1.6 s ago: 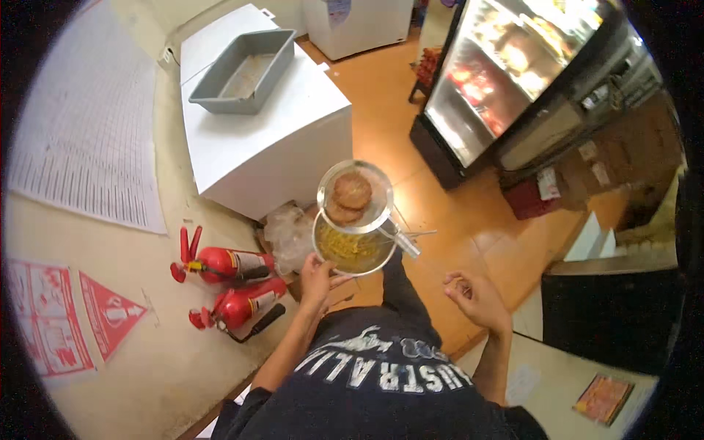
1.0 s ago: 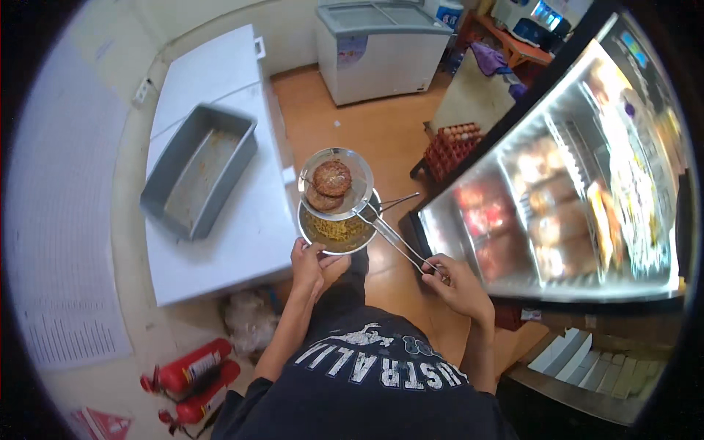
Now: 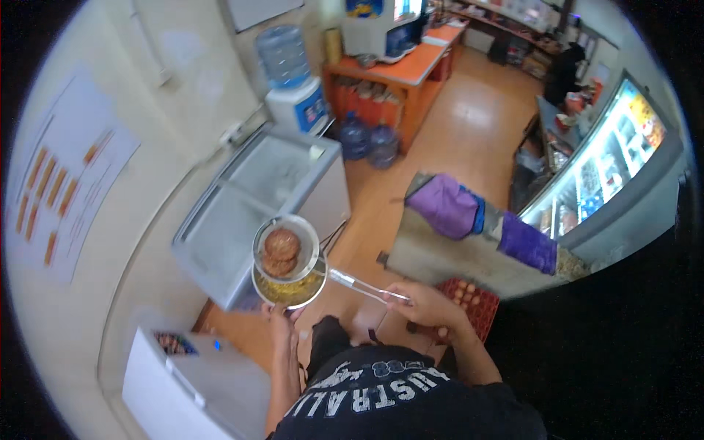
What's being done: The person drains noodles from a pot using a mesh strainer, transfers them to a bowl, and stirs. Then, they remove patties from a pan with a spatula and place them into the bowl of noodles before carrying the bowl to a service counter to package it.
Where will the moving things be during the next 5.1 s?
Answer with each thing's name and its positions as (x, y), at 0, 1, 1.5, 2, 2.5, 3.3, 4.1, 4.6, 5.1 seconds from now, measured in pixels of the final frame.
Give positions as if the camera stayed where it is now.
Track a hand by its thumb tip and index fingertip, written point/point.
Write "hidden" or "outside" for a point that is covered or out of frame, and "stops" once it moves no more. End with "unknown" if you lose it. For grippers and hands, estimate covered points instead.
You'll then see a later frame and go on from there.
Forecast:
steel mixing bowl: (289, 279) (402, 89) (453, 70) (470, 55) (472, 43) (469, 29) (464, 23) stops
mesh strainer with patties: (286, 249) (421, 68) (464, 55) (477, 48) (475, 37) (472, 26) (466, 17) (454, 23) (454, 22)
metal tongs: (330, 242) (424, 121) (470, 101) (485, 81) (482, 62) (476, 44) (467, 35) (460, 35) (458, 36)
clump of yellow noodles: (289, 288) (387, 122) (444, 103) (459, 82) (464, 66) (461, 46) (457, 39) (454, 42) (456, 45)
left hand: (284, 300)/(279, 295) (385, 99)/(384, 98) (441, 79)/(441, 80) (461, 63)/(460, 63) (466, 49)/(465, 49) (465, 34)/(464, 34) (462, 29)/(460, 29) (464, 30)/(463, 30) (468, 34)/(466, 34)
right hand: (391, 307)/(390, 298) (445, 104)/(447, 106) (481, 82)/(484, 85) (494, 68)/(495, 71) (495, 51)/(496, 53) (490, 36)/(490, 38) (479, 25)/(478, 26) (465, 29)/(465, 31) (460, 30)/(458, 30)

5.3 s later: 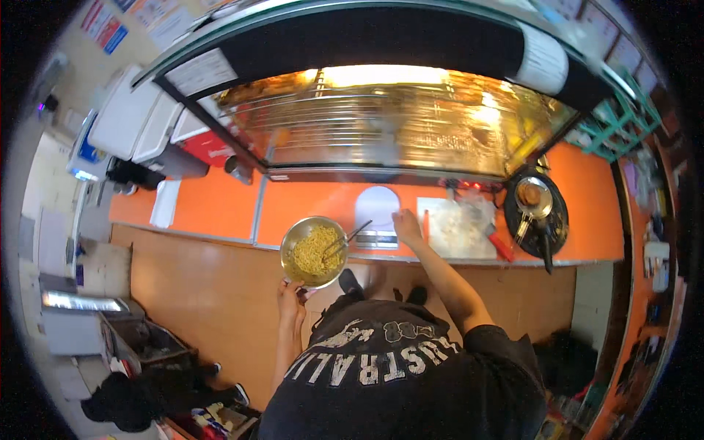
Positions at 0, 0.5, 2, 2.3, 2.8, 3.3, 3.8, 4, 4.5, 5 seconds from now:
steel mixing bowl: (313, 252) (267, 252) (365, 206) stops
metal tongs: (347, 239) (289, 237) (391, 191) stops
white digital kitchen scale: (377, 216) (306, 217) (285, 211) stops
clump of yellow noodles: (316, 250) (270, 250) (364, 207) stops
left hand: (301, 279)/(297, 273) (269, 280)/(266, 276) (354, 294)/(353, 300) (345, 353)/(345, 357) (400, 391)/(403, 392) (437, 417)/(439, 414) outside outside (421, 420)/(420, 419) (397, 426)/(397, 423)
right hand: (394, 214)/(404, 211) (329, 215)/(339, 212) (413, 310)/(412, 313) (423, 308)/(423, 309) (380, 306)/(385, 301) (372, 420)/(373, 415) (381, 399)/(384, 392) (418, 391)/(422, 390) (484, 407)/(485, 408) (480, 398)/(480, 397)

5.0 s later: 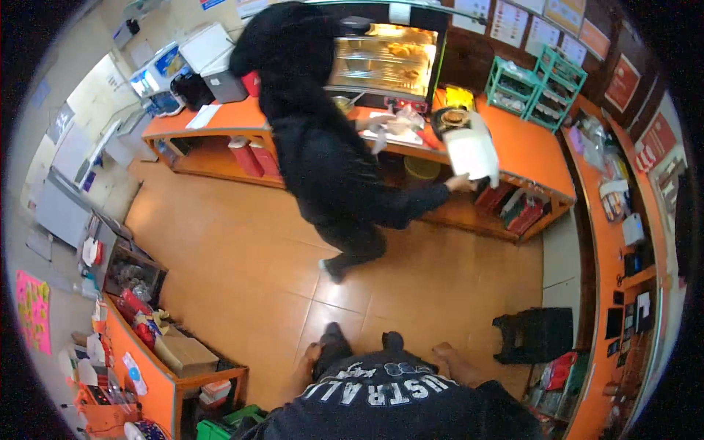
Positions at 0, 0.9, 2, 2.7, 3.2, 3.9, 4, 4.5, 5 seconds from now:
steel mixing bowl: (342, 106) (342, 106) (334, 105) (365, 98) (456, 103) (493, 103) (493, 105) (499, 99) (497, 99)
metal tongs: (351, 101) (351, 101) (352, 109) (381, 117) (464, 116) (497, 129) (496, 132) (498, 137) (501, 141)
clump of yellow noodles: (333, 110) (333, 110) (333, 110) (361, 106) (450, 108) (488, 109) (489, 112) (496, 109) (495, 119)
left hand: (325, 351)/(326, 351) (266, 273)/(269, 276) (323, 125)/(322, 125) (342, 118)/(340, 116) (433, 112)/(431, 109) (479, 113)/(475, 111) (481, 114)/(477, 112) (487, 109)/(483, 106) (486, 109)/(483, 106)
right hand: (429, 350)/(429, 352) (358, 287)/(360, 294) (361, 114)/(358, 110) (390, 128)/(393, 127) (472, 131)/(475, 137) (498, 137)/(498, 137) (499, 140)/(500, 139) (499, 146)/(501, 147) (501, 153)/(504, 153)

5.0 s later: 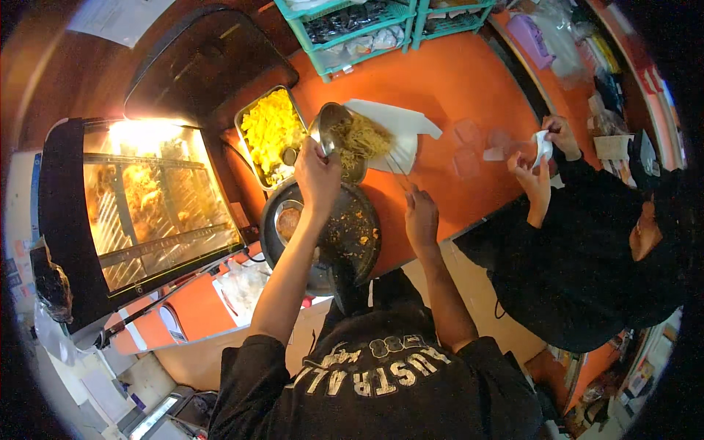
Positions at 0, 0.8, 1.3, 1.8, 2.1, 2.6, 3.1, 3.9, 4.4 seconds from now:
steel mixing bowl: (339, 142) (341, 140) (339, 144) (335, 145) (331, 142) (337, 138) (336, 134) (327, 152) (327, 155)
metal tongs: (398, 174) (374, 181) (384, 175) (382, 174) (387, 174) (396, 172) (380, 147) (375, 194) (376, 190)
clump of yellow noodles: (362, 139) (372, 144) (373, 148) stops
left hand: (329, 154)/(319, 158) (324, 166)/(314, 167) (319, 167)/(314, 166) (323, 169)/(317, 152) (322, 169)/(316, 148) (325, 170)/(322, 154) (324, 168)/(321, 155) (317, 178)/(312, 175) (317, 180)/(312, 175)
right hand: (410, 197)/(414, 186) (388, 197)/(389, 188) (400, 196)/(402, 189) (393, 198)/(398, 189) (396, 198)/(402, 188) (408, 185)/(409, 176) (399, 165)/(404, 163) (385, 207)/(388, 191) (388, 207)/(389, 190)

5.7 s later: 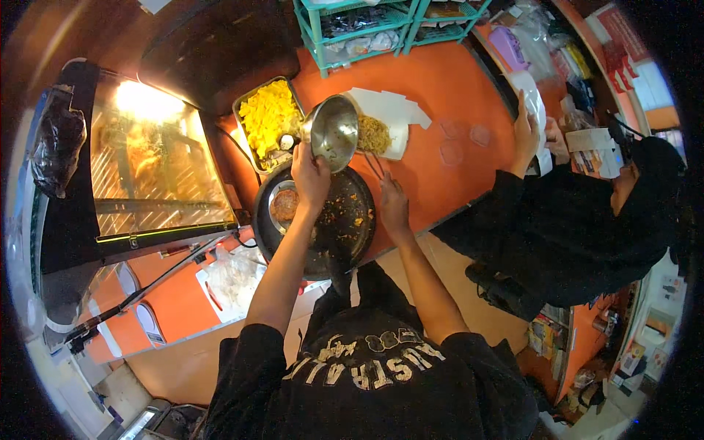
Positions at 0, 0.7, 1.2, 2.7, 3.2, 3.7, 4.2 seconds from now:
steel mixing bowl: (331, 134) (315, 138) (318, 137) (171, 321) (170, 315) stops
metal tongs: (373, 164) (400, 144) (393, 142) (181, 323) stops
left hand: (316, 160)/(314, 152) (297, 168)/(292, 163) (294, 165)/(290, 162) (190, 317)/(193, 316) (250, 330)/(249, 328) (250, 310)/(246, 312) (266, 328)/(261, 328)
right hand: (384, 185)/(389, 171) (407, 180)/(411, 166) (399, 179)/(402, 163) (233, 290)/(222, 279) (246, 262)/(249, 250) (257, 286)/(256, 277) (268, 278)/(255, 251)

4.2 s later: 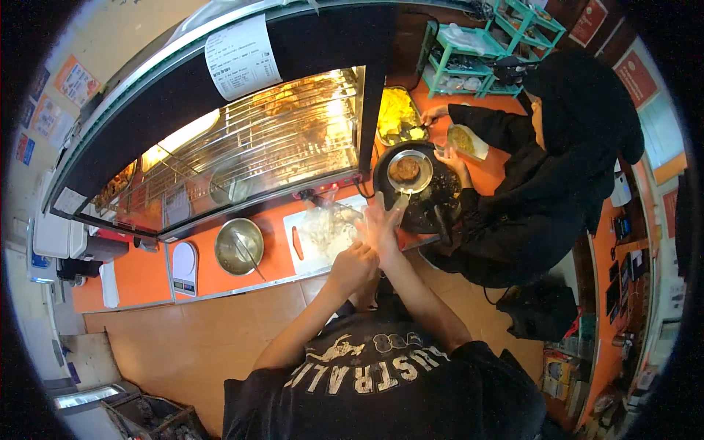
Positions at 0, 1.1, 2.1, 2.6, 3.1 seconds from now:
left hand: (375, 261)/(369, 261) (319, 250)/(306, 245) (234, 100)/(242, 117) (246, 132)/(243, 126) (318, 258)/(306, 258)
right hand: (397, 205)/(379, 191) (385, 171)/(402, 154) (387, 181)/(405, 168) (402, 168)/(412, 154) (388, 179)/(403, 158)

